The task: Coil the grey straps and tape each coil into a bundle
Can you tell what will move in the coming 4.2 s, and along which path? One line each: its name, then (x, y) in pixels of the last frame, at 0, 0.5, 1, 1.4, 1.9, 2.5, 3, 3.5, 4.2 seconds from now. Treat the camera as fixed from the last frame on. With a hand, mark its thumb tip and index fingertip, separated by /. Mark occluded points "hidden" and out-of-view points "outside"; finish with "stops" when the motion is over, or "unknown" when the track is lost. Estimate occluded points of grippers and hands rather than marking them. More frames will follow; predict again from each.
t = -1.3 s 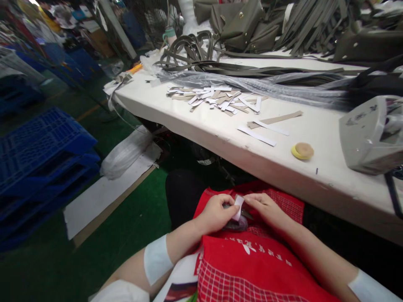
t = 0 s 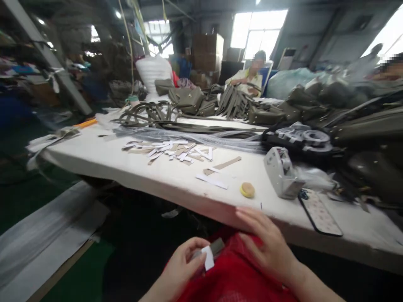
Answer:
grey strap in clear sleeve: (212, 251) (214, 245) (216, 239) (206, 237) (205, 236) (207, 234) (223, 224) (268, 177) hidden
white cardboard strip: (208, 258) (210, 252) (213, 246) (209, 240) (206, 240) (204, 239) (217, 233) (255, 176) hidden
right hand: (250, 231)/(241, 212) (299, 171)/(295, 177) (287, 197)/(285, 202) (217, 244)/(219, 252) (209, 248)/(215, 256) (211, 245)/(209, 249) (222, 240)/(215, 229) (272, 183)/(264, 172) (264, 133)/(268, 133)

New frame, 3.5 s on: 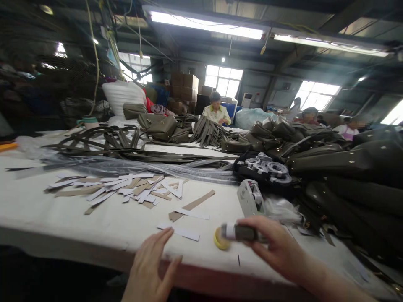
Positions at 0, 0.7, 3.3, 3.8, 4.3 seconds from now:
left hand: (176, 258)/(173, 234) (153, 216)/(146, 212) outside outside outside
right hand: (248, 240)/(238, 225) (235, 164)/(239, 165) outside outside outside

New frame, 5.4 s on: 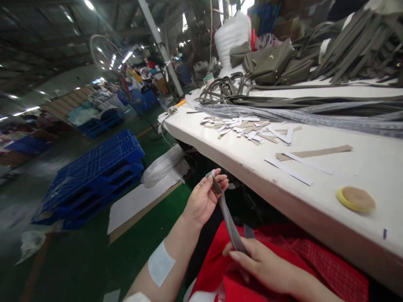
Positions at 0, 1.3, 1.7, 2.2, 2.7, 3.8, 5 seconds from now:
grey strap in clear sleeve: (227, 214) (222, 200) (255, 188) (226, 192) (245, 197) (239, 202) (237, 199)
left hand: (213, 178)/(218, 173) (206, 185)/(224, 189) (235, 204)/(239, 204) (202, 176)/(224, 183) (238, 197)/(240, 214) (236, 193)/(237, 213) (236, 194)/(241, 200)
right hand: (230, 248)/(232, 261) (221, 229)/(220, 239) (264, 185)/(264, 205) (229, 219)/(228, 229) (261, 191)/(260, 189) (248, 193)/(245, 194) (247, 200)/(240, 209)

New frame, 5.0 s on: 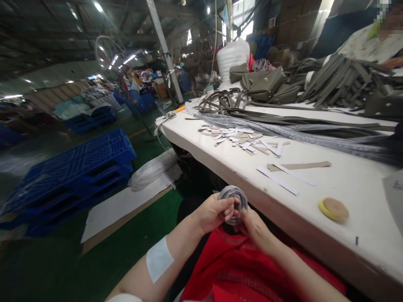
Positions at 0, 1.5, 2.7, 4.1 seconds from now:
grey strap in clear sleeve: (233, 204) (255, 269) (253, 272) (247, 275)
white cardboard strip: (278, 180) (278, 180) (267, 172) (242, 292)
left hand: (233, 198)/(237, 204) (259, 245)/(262, 253) (256, 248)/(257, 255) (249, 250)/(252, 259)
right hand: (242, 205)/(234, 214) (254, 261)/(249, 264) (283, 177)/(281, 181) (237, 227)/(239, 234)

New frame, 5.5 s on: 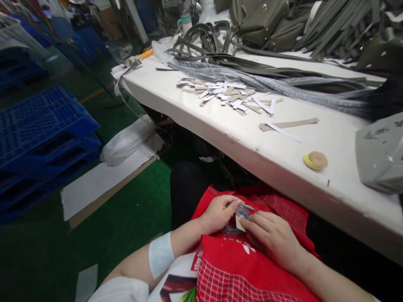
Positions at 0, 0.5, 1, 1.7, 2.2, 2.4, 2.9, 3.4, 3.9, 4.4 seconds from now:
grey strap in clear sleeve: (239, 218) (244, 223) (246, 228) (250, 227) (245, 211) (243, 214) (243, 211) (253, 192) (260, 189) (268, 186)
white cardboard strip: (240, 221) (245, 202) (250, 210) (253, 212) (252, 209) (249, 212) (248, 211) (259, 187) (262, 187) (266, 188)
left hand: (241, 201)/(245, 207) (250, 215)/(251, 216) (250, 212)/(250, 216) (255, 224)/(248, 210) (254, 216)/(250, 212) (249, 218)/(250, 225) (250, 214)/(253, 219) (263, 177)/(264, 181) unknown
right hand: (247, 229)/(240, 224) (250, 206)/(253, 212) (248, 205)/(249, 213) (252, 208)/(258, 222) (254, 205)/(254, 212) (248, 208)/(250, 214) (251, 206)/(251, 210) (269, 199)/(259, 182) outside (388, 188)/(371, 193)

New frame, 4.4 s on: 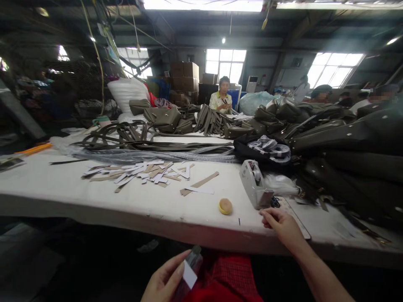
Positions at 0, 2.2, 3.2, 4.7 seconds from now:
grey strap in clear sleeve: (190, 268) (180, 254) hidden hidden
white cardboard strip: (189, 273) (176, 258) hidden hidden
left hand: (189, 261)/(193, 251) (176, 254)/(182, 242) (168, 197)/(162, 188) outside
right hand: (259, 213)/(258, 219) (201, 291)/(175, 274) (231, 144)/(231, 142) unknown

